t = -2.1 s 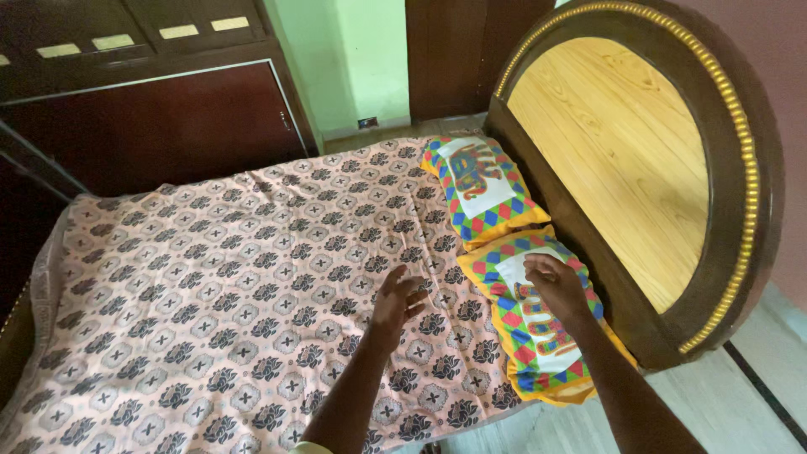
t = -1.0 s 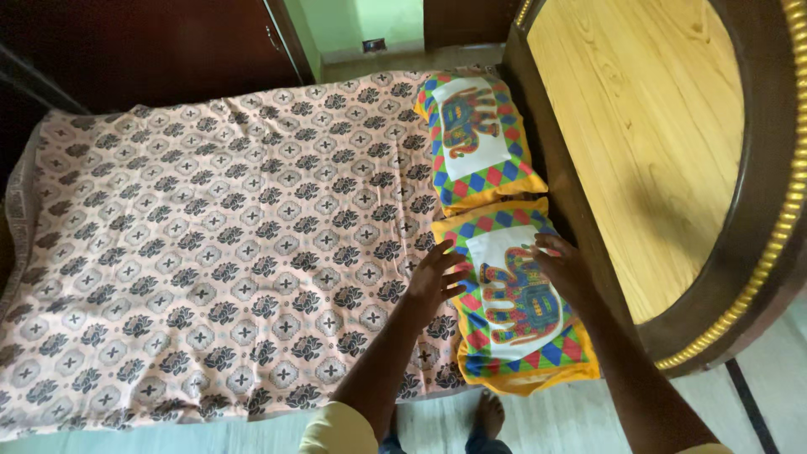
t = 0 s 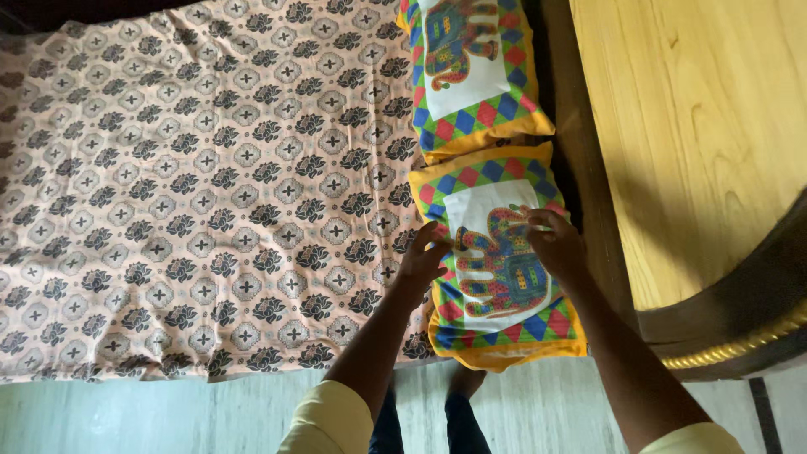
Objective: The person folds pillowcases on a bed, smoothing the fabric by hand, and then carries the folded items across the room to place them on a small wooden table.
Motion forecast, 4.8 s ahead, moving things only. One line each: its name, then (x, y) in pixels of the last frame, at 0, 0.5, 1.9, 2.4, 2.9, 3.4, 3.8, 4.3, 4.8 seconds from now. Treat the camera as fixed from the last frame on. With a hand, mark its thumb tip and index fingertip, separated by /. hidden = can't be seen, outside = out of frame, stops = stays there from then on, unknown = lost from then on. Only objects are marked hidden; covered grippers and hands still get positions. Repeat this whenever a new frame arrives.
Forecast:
elephant-print pillowcase with yellow border: (497, 257) (491, 258) (488, 272) (460, 280) (380, 279) (283, 269) (246, 249) (233, 223) (220, 204)
left hand: (448, 245)/(438, 224) (448, 258)/(425, 222) (449, 257)/(441, 241) (417, 268)/(412, 250) (331, 275)/(328, 262) (239, 270)/(237, 258) (201, 252)/(202, 241) (190, 228)/(188, 221) (177, 210)/(175, 202)
right hand: (529, 233)/(532, 217) (520, 243)/(529, 214) (520, 247)/(521, 235) (492, 258)/(498, 249) (419, 256)/(442, 266) (310, 242)/(321, 235) (272, 223)/(288, 214) (262, 197)/(273, 191) (252, 182)/(258, 174)

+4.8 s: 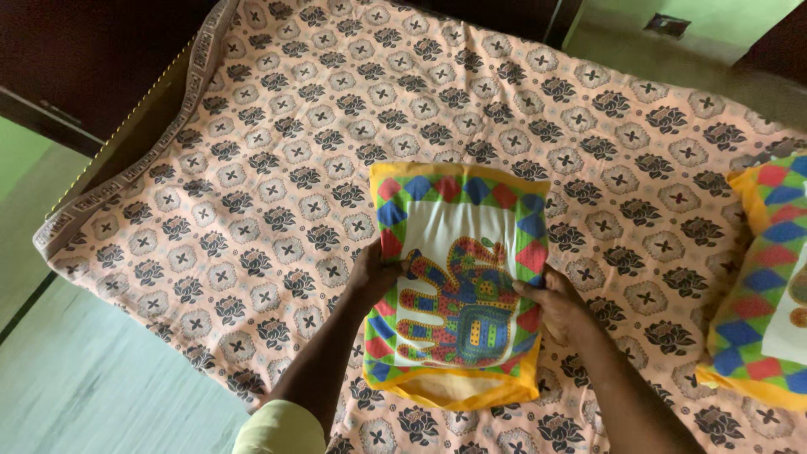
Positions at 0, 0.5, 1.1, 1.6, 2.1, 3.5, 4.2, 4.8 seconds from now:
elephant-print pillowcase with yellow border: (456, 285) (449, 263) (441, 259) (441, 253) (452, 255) (437, 248) (434, 257) (448, 255)
pale green pillow: (451, 386) (432, 349) (418, 337) (428, 357) (428, 357) (428, 357) (428, 357) (432, 364)
left hand: (406, 266)/(405, 249) (405, 236)/(400, 220) (398, 231)/(394, 199) (378, 287)/(379, 272) (387, 347)/(369, 336) (375, 336)/(383, 337) (389, 356)/(372, 329) (392, 340)/(387, 316)
right hand: (516, 285)/(516, 265) (508, 268)/(510, 249) (488, 235)/(483, 202) (436, 281)/(425, 268) (398, 331)/(391, 325) (380, 309)/(387, 303) (379, 344)/(369, 332) (395, 316)/(377, 300)

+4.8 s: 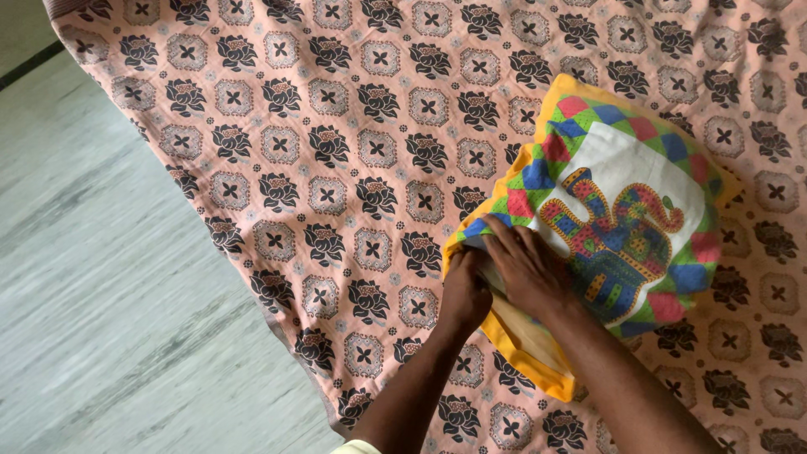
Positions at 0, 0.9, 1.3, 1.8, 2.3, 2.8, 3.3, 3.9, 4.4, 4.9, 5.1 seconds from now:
elephant-print pillowcase with yellow border: (603, 231) (604, 234) (607, 222) (621, 207) (624, 212) (615, 208) (602, 205) (611, 190) (601, 176) (597, 179) (605, 171)
pale green pillow: (527, 333) (522, 318) (528, 291) (551, 273) (525, 269) (526, 277) (504, 245) (542, 251) (552, 254) (568, 267) (607, 277)
left hand: (476, 281)/(483, 254) (481, 266)/(480, 260) (487, 260)/(488, 261) (508, 277)/(503, 291) (479, 233)/(477, 231) (513, 238)/(518, 222) (539, 313)/(549, 311) (575, 321)/(595, 305) (578, 302)/(599, 286) (578, 309)/(586, 309) (575, 307)/(596, 311)
right hand: (501, 262)/(488, 234) (504, 257)/(493, 234) (519, 232)/(513, 208) (578, 210)/(570, 186) (561, 233)/(556, 197) (539, 276)/(538, 234) (581, 332)/(582, 299) (580, 331)/(593, 309) (578, 330)/(592, 300) (606, 317)/(617, 301) (653, 287)/(656, 270)

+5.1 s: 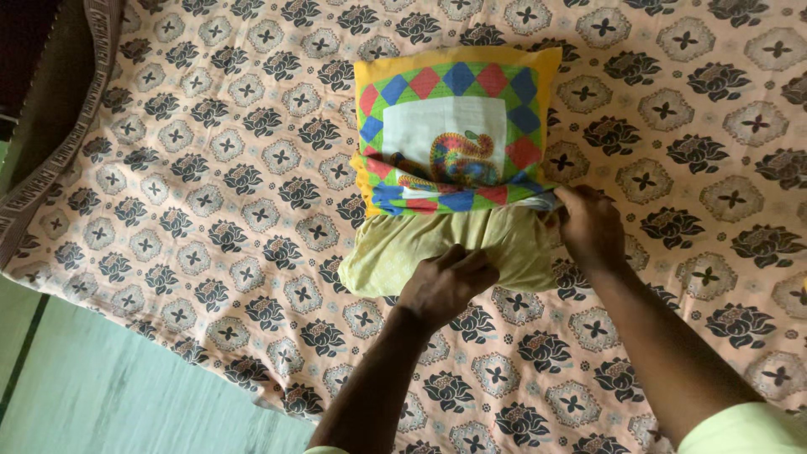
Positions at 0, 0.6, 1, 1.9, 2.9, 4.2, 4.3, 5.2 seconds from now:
elephant-print pillowcase with yellow border: (451, 134) (441, 141) (436, 149) (444, 151) (440, 132) (468, 136) (467, 132) (458, 128)
pale green pillow: (448, 250) (440, 265) (439, 275) (436, 281) (429, 256) (417, 245) (414, 245) (411, 240)
left hand: (474, 279)/(491, 273) (411, 250)/(414, 242) (368, 250)/(351, 226) (404, 260)/(376, 257) (376, 265)/(366, 251) (512, 230)/(529, 219) (523, 236)/(540, 226) (534, 204)/(528, 210)
right hand: (565, 205)/(558, 188) (482, 215)/(470, 210) (383, 225)/(373, 212) (368, 223)/(374, 223) (385, 164)/(390, 163) (531, 262)/(530, 275) (528, 263)/(528, 276) (491, 273)/(497, 271)

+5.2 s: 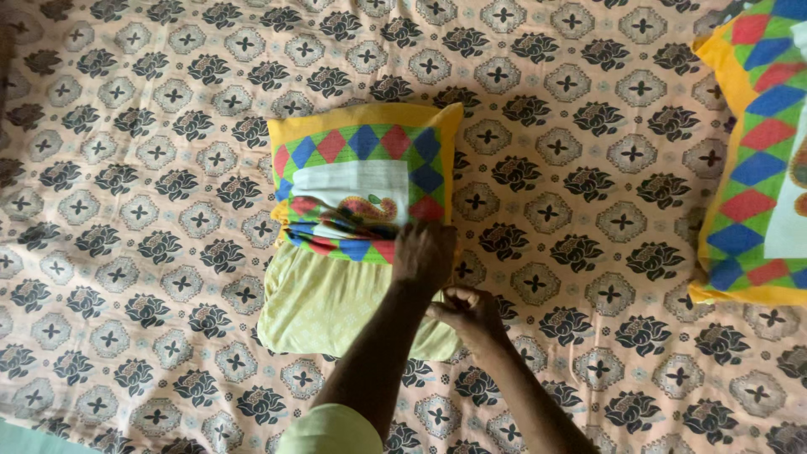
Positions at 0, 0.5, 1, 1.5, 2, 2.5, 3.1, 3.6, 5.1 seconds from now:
elephant-print pillowcase with yellow border: (363, 184) (365, 187) (373, 191) (373, 197) (342, 198) (334, 200) (335, 197) (332, 192) (316, 192)
pale green pillow: (347, 300) (362, 306) (396, 309) (390, 320) (372, 317) (377, 321) (364, 328) (351, 322) (331, 310)
left hand: (450, 236)/(447, 242) (456, 236)/(448, 235) (428, 240)/(435, 235) (361, 259)/(359, 248) (299, 287)/(277, 268) (307, 290)/(288, 288) (321, 290)/(293, 276) (323, 298)/(299, 277) (319, 264)/(309, 231)
right hand: (429, 311)/(435, 307) (460, 323)/(467, 319) (474, 280)/(474, 263) (414, 270)/(412, 255) (330, 270)/(329, 258) (296, 271)/(281, 255) (287, 268)/(284, 266) (288, 232)/(291, 238) (375, 244)/(375, 214)

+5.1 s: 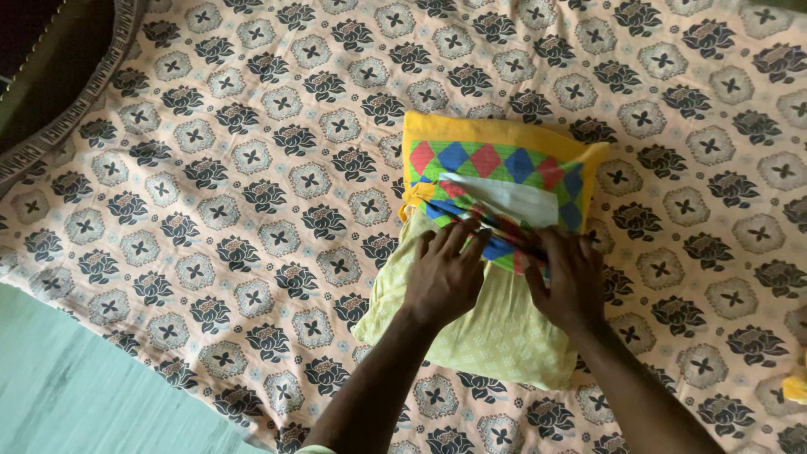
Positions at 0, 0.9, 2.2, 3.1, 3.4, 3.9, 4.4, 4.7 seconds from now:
elephant-print pillowcase with yellow border: (497, 189) (507, 186) (509, 173) (517, 182) (513, 180) (493, 175) (470, 169) (465, 165)
pale green pillow: (477, 313) (454, 294) (451, 285) (488, 306) (488, 306) (478, 304) stops
left hand: (480, 263)/(486, 228) (574, 288)/(587, 266) (573, 207)/(570, 209) (514, 228)/(521, 212) (472, 223)/(472, 206) (409, 234)/(389, 209) (403, 234)/(400, 233) (436, 236)/(417, 242)
right hand: (529, 260)/(541, 231) (546, 294)/(554, 284) (524, 303)/(543, 273) (574, 256)/(585, 248) (541, 239)/(540, 230) (458, 217)/(453, 207) (408, 206)/(393, 198) (399, 203)/(390, 206)

